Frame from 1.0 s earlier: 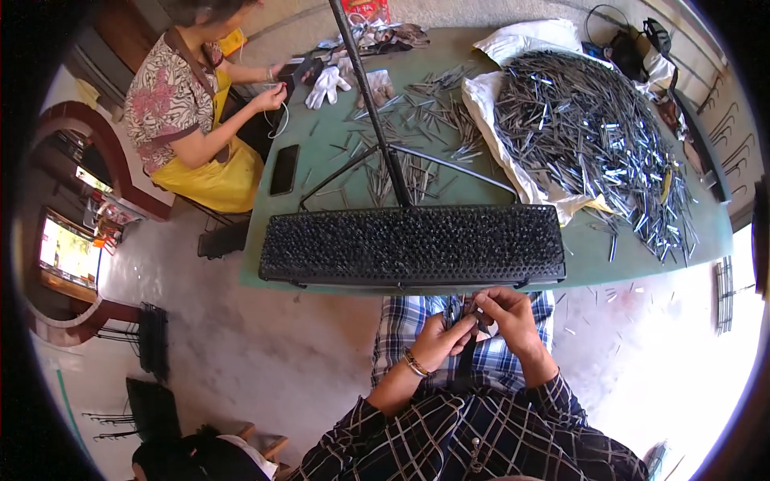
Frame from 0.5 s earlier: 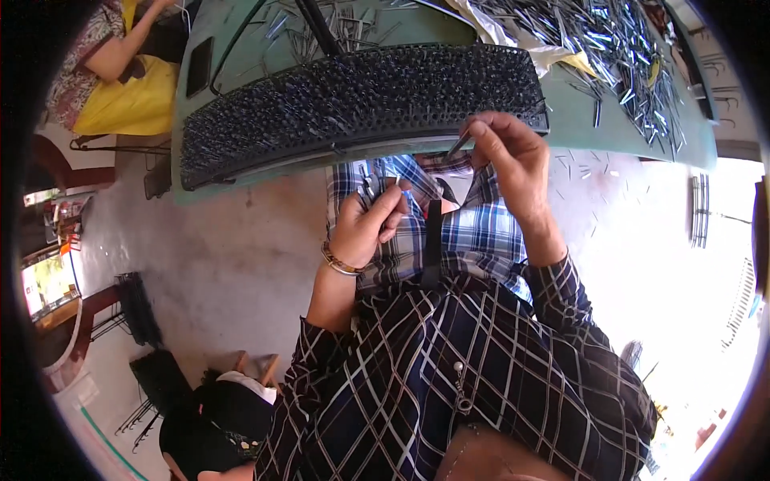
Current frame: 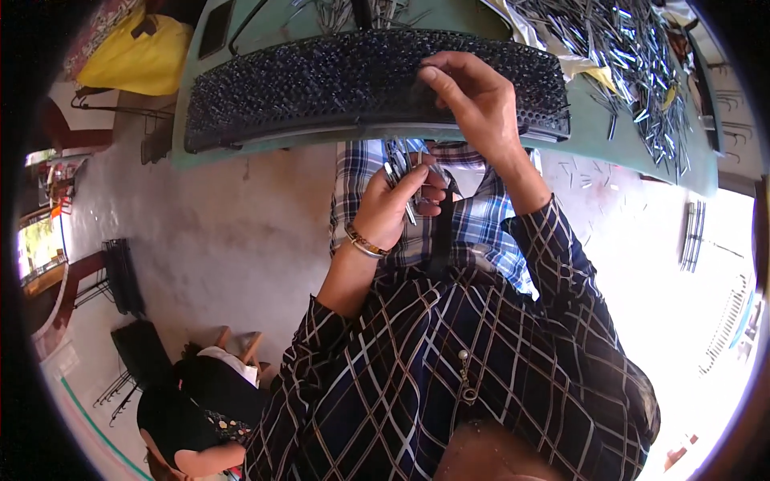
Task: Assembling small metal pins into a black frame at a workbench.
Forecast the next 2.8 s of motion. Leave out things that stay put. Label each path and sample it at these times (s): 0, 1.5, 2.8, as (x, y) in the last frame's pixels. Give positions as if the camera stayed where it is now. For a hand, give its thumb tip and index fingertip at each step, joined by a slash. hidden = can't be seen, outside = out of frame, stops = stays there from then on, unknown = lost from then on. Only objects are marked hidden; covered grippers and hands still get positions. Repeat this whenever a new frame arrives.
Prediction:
right hand: (430, 76)/(428, 64) (391, 103)/(393, 92) (435, 139)/(436, 137)

